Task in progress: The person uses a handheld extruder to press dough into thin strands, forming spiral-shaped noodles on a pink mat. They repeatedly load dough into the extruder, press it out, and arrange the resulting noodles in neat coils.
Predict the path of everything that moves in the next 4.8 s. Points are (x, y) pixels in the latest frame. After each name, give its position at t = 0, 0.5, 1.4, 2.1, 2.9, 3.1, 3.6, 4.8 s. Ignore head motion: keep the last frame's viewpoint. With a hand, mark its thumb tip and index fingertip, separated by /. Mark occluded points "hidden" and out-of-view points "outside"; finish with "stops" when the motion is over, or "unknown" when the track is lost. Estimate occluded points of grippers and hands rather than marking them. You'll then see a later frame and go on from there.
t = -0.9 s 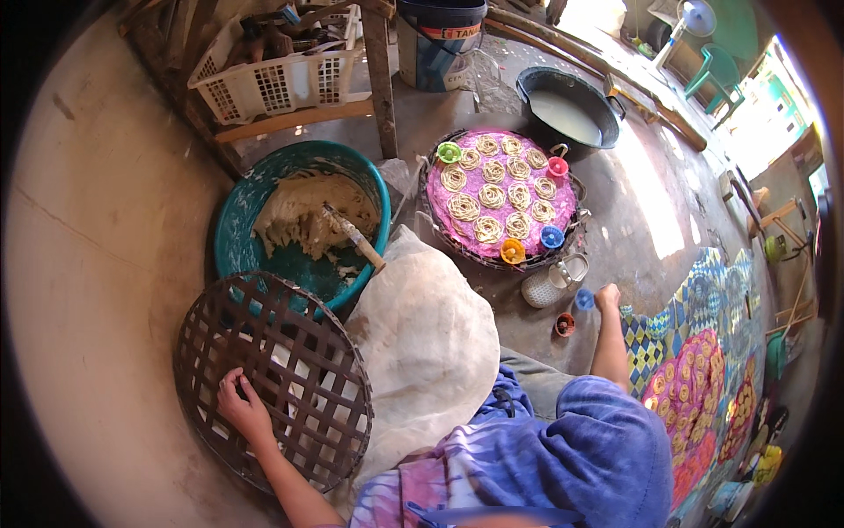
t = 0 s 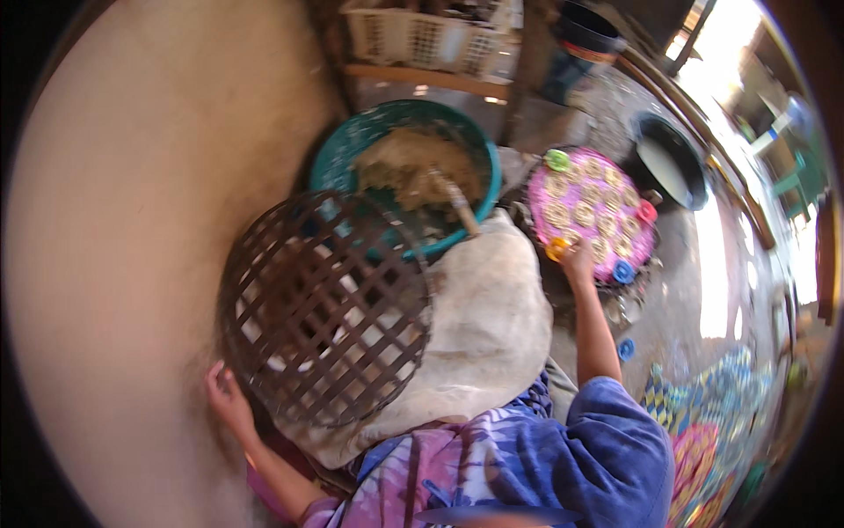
wooden dough extruder with brass nozzle: hidden (328, 472) (275, 429) (300, 218) (434, 115) (480, 129) (477, 186) (267, 311)
round pink-purple mat: hidden (253, 494) (253, 494) (253, 494) (207, 438) (209, 331) (296, 314) (304, 338)
left hand: (225, 372)/(219, 364) (261, 443)/(251, 441) (233, 474)/(208, 459) (334, 474)/(319, 480) (202, 469)/(182, 437) (282, 310)/(271, 287) (382, 324)/(365, 292) (160, 358)/(175, 367)
right hand: (566, 245)/(572, 245) (536, 203)/(535, 199) (356, 493)/(301, 443) (419, 301)/(405, 250) (484, 264)/(462, 193) (512, 305)/(496, 235) (505, 329)/(497, 281) (247, 319)/(317, 330)

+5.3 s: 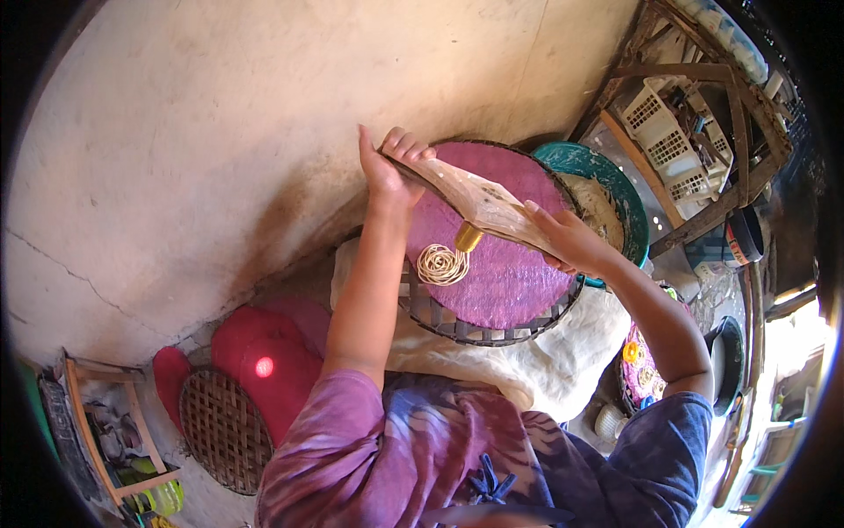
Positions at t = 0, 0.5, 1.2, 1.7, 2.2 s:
wooden dough extruder with brass nozzle: (483, 207) (485, 204) (508, 185) (518, 199) (473, 309)
left hand: (363, 125)/(394, 139) (451, 198)/(463, 214) (437, 258)/(428, 230) (429, 246)/(420, 203) (500, 331)/(516, 308)
right hand: (529, 201)/(540, 256) (538, 205)/(540, 256) (556, 201)/(546, 242) (576, 221)/(552, 251) (531, 269)/(528, 276)

